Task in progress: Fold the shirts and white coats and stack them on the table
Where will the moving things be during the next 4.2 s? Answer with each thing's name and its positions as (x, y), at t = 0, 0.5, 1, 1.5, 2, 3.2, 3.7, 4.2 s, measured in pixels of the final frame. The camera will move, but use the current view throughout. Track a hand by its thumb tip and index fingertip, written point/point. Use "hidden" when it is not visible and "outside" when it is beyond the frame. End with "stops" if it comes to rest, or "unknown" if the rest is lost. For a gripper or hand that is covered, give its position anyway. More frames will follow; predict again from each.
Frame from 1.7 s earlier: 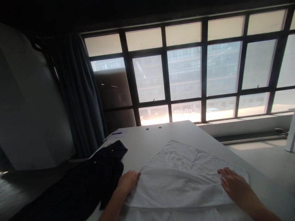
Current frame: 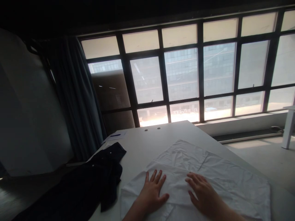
white long-sleeved shirt: (187, 184) (188, 185) (189, 183) (187, 184) (188, 179) (186, 167) (180, 163) (177, 162)
left hand: (169, 197)/(167, 176) (151, 180)/(144, 168) (181, 181)/(178, 168) (143, 179)/(137, 169) outside/(171, 204) (150, 192)/(155, 189) (141, 181)/(143, 182) (135, 173)/(136, 177)
right hand: (192, 192)/(186, 184) (200, 189)/(198, 172) unknown

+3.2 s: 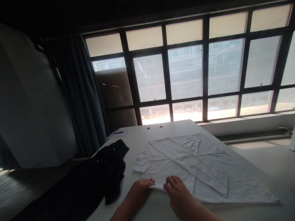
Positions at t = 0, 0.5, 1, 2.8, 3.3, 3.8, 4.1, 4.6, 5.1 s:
white long-sleeved shirt: (189, 166) (183, 162) (180, 160) (182, 172) stops
left hand: (152, 189)/(157, 186) (144, 177)/(145, 179) (138, 169)/(138, 173) (141, 180)/(144, 176) (172, 201)/(173, 184) (173, 171)/(174, 172) (172, 173)/(173, 173) (171, 172)/(174, 173) (171, 171)/(172, 171)
right hand: (173, 201)/(165, 189) (228, 189)/(221, 189) unknown

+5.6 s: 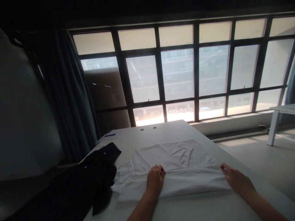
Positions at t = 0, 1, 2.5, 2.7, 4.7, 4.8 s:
white long-sleeved shirt: (172, 171) (173, 170) (175, 170) (175, 170) (174, 201) (174, 200)
left hand: (163, 172)/(164, 172) (165, 172)/(166, 172) (160, 188)/(155, 170) (147, 186)/(144, 172) (126, 207)/(123, 213) (124, 197)/(122, 198)
right hand: (223, 169)/(221, 170) (223, 170)/(221, 170) (199, 177)/(199, 164) (210, 174)/(210, 163) (219, 196)/(220, 195) (215, 184)/(213, 183)

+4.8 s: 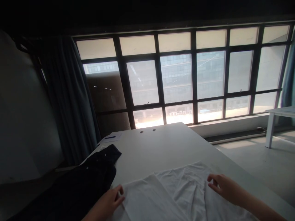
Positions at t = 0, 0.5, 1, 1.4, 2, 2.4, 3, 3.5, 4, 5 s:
white long-sleeved shirt: (171, 200) (170, 198) (168, 189) (173, 197) (176, 198) (176, 194) (176, 195) (176, 195) (177, 192) (178, 193)
left hand: (124, 197)/(122, 198) (126, 187)/(123, 186) (129, 165)/(126, 168) (120, 191)/(122, 194) (154, 198)/(152, 179) (157, 187)/(158, 186) (155, 191)/(160, 190) (158, 188)/(161, 181) (160, 188)/(163, 176) (136, 176)/(137, 174)
right hand: (210, 184)/(209, 183) (198, 166)/(194, 162) (197, 150)/(197, 151) (214, 171)/(211, 171) (213, 177)/(209, 177) (210, 172)/(206, 171) (213, 174)/(210, 176) (215, 173)/(210, 173) (163, 179)/(161, 169) (207, 161)/(212, 163)

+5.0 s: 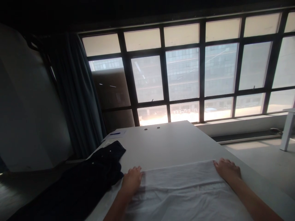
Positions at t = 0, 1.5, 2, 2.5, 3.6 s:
white long-sleeved shirt: (184, 193) (191, 192) (192, 194) (192, 194) (185, 194)
left hand: (141, 174)/(142, 171) (136, 170)/(137, 169) (135, 171)/(139, 169) (138, 171)/(140, 166) (153, 180)/(148, 169)
right hand: (216, 161)/(221, 165) (147, 185)/(145, 182) (147, 189)/(146, 187) (145, 195)/(142, 184) (206, 170)/(207, 160)

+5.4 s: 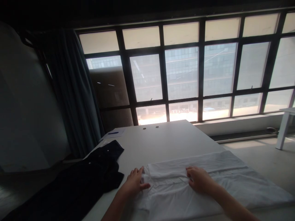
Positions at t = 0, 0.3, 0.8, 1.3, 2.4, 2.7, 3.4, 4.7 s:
white long-sleeved shirt: (201, 187) (201, 186) (196, 189) (192, 193) (199, 193) stops
left hand: (147, 186)/(144, 168) (148, 180)/(146, 176) (140, 179)/(142, 173) (146, 167)/(149, 162) (158, 170)/(159, 176) (156, 171)/(155, 179) (155, 174)/(153, 180) (153, 173)/(151, 175)
right hand: (192, 181)/(189, 179) (180, 194)/(172, 175) (185, 197)/(175, 182) (168, 192)/(165, 183) (169, 169)/(168, 167) (170, 169)/(171, 171) (168, 171)/(169, 171) (171, 170)/(171, 166)

